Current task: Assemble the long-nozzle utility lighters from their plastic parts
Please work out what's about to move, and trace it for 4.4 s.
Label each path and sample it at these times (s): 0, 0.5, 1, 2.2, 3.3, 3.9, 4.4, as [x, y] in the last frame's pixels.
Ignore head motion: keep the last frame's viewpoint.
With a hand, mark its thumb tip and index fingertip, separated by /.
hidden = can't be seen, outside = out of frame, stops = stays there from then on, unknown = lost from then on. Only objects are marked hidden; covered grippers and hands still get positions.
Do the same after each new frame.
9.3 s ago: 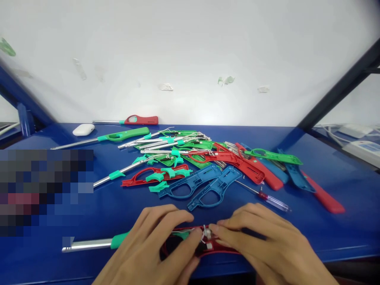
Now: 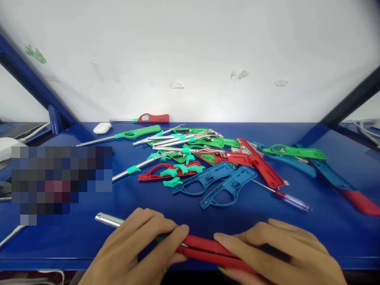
red long-nozzle lighter body: hidden [195, 244] [201, 238] [206, 226] [209, 222] [210, 222] [208, 227]
red lighter cover shell: hidden [207, 241] [216, 238] [224, 226] [227, 221] [228, 221] [225, 224]

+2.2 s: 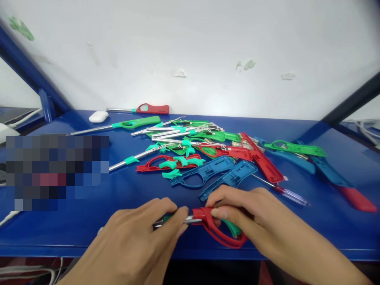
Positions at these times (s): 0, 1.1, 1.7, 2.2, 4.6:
left hand: [170, 227]/[191, 219] [180, 220]/[196, 214] [179, 219]/[196, 217] [169, 227]/[195, 211] unknown
right hand: [212, 208]/[206, 216] [213, 200]/[208, 212] [212, 200]/[209, 213] [208, 213]/[210, 228] [300, 184]/[283, 184]

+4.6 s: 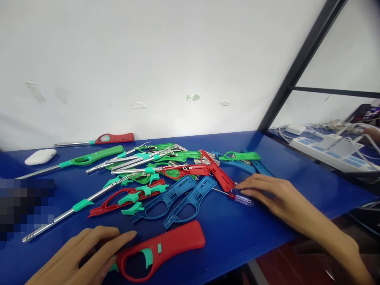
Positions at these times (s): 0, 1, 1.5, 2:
right hand: [245, 189]/[236, 192] [212, 229]/[207, 236] [188, 250]/[202, 262] [201, 226]/[203, 255]

